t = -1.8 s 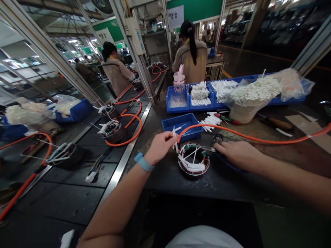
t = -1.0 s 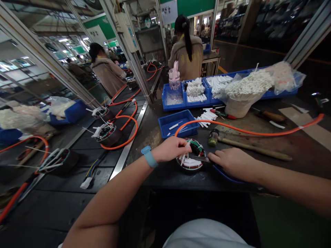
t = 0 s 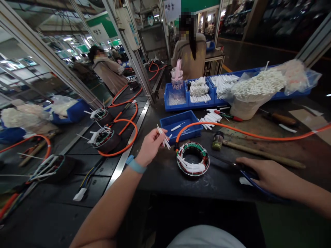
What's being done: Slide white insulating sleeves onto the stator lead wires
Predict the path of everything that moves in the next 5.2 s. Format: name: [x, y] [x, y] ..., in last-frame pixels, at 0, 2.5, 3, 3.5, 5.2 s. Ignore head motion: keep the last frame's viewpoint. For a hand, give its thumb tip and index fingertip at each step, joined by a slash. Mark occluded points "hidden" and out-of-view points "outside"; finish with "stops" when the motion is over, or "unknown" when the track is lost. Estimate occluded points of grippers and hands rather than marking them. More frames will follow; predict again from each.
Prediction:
stator with orange cable: [193, 160] [196, 169] [196, 168] [186, 166] [170, 151]
blue-handled pliers: [242, 172] [236, 161] stops
left hand: [166, 132]/[167, 131] [209, 154]/[205, 149] [218, 155]/[206, 143] [203, 175]/[193, 173] [141, 147]/[156, 140]

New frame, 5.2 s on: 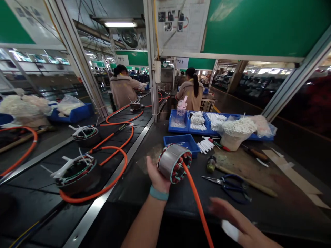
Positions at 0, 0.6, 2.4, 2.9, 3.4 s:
stator with orange cable: [175, 163] [180, 166] [187, 171] [188, 171] [189, 172]
wooden-handled awl: [255, 153] [255, 153] [250, 145] hidden hidden
left hand: [151, 155]/[166, 151] [192, 186]/[187, 168] [175, 149]/[179, 161] [171, 152]/[178, 162] [173, 153]/[180, 162]

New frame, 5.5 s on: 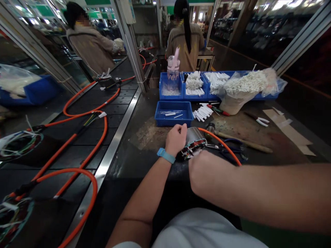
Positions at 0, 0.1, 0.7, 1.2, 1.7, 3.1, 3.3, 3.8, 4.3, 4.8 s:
stator with orange cable: [193, 143] [193, 143] [187, 139] [182, 139] [182, 138] [142, 126] [143, 110] [144, 97] [143, 96] [144, 92]
wooden-handled awl: hidden [200, 167] [257, 161] [250, 127] [245, 119] stops
left hand: [185, 125]/[184, 134] [184, 125]/[184, 133] [184, 119]/[184, 128] [180, 114]/[180, 120] [181, 134]/[182, 120] [144, 135]/[141, 118] [141, 120]/[139, 107] [138, 102]/[140, 92] [148, 104]/[144, 96] [149, 103]/[146, 91]

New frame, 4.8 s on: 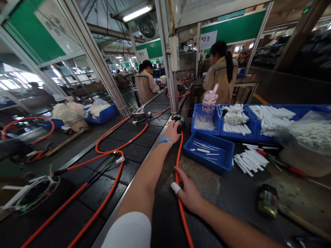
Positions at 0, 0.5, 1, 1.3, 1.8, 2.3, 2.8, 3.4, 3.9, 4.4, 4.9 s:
left hand: [181, 135]/[180, 123] outside outside/[128, 241] outside outside [177, 185]/[182, 170] [170, 176]/[174, 177] [170, 176]/[175, 176] [170, 177]/[174, 177] stops
right hand: [174, 186]/[174, 168] [185, 223]/[180, 217] [176, 246]/[167, 232] [196, 245]/[188, 241] [197, 242]/[190, 238] [197, 240]/[186, 240] [193, 238]/[184, 237] outside/[184, 235] outside/[186, 242] [196, 242]/[188, 242] outside/[188, 247]

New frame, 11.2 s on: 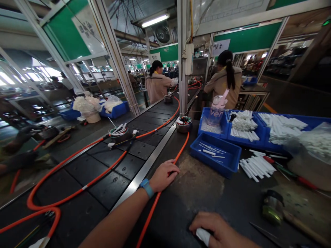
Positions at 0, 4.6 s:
left hand: [177, 173]/[181, 174] [138, 149]/[135, 146]

